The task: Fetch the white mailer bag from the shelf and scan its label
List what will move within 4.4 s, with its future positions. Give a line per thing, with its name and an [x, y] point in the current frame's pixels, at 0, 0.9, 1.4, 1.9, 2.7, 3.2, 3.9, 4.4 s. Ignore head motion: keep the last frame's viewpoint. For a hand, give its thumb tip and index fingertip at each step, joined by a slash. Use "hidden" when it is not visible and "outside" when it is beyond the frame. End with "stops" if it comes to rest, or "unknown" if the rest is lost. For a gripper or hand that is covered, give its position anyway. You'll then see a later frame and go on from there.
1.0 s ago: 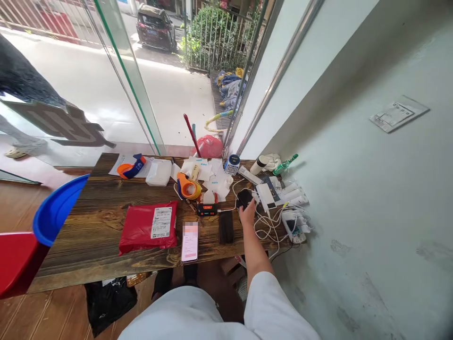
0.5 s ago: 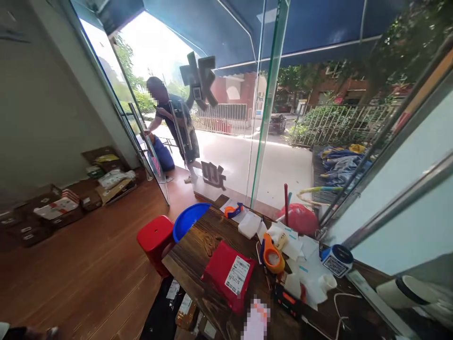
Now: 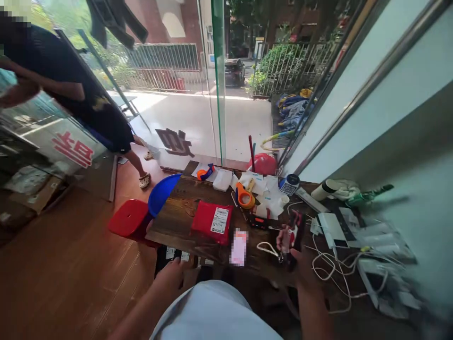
black smartphone with patterned case: [289, 240] [199, 247] [195, 247] [196, 250] [195, 254] [196, 257] [195, 255] [195, 253]
left hand: [199, 264]/[198, 258] [183, 245]/[199, 237] [179, 246]/[195, 236] [181, 247]/[197, 237] [178, 252]/[195, 241] stops
right hand: [291, 244]/[285, 229] [195, 271]/[214, 240] [201, 252]/[207, 236] [201, 245]/[204, 237] [205, 279]/[203, 255] [213, 281]/[206, 261] [211, 280]/[206, 259] [210, 276]/[205, 255]

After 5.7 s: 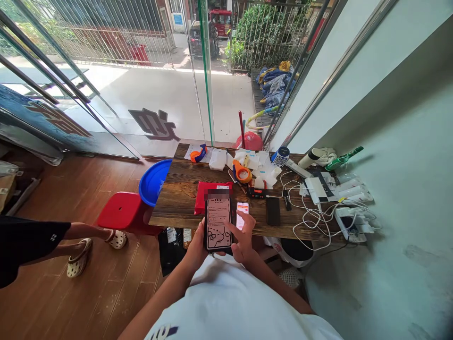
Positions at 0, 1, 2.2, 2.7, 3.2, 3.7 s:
right hand: [232, 245]/[224, 222] [238, 235]/[228, 214] [236, 235]/[226, 212] [239, 232]/[230, 209] [238, 230]/[230, 208] [232, 218]/[223, 215]

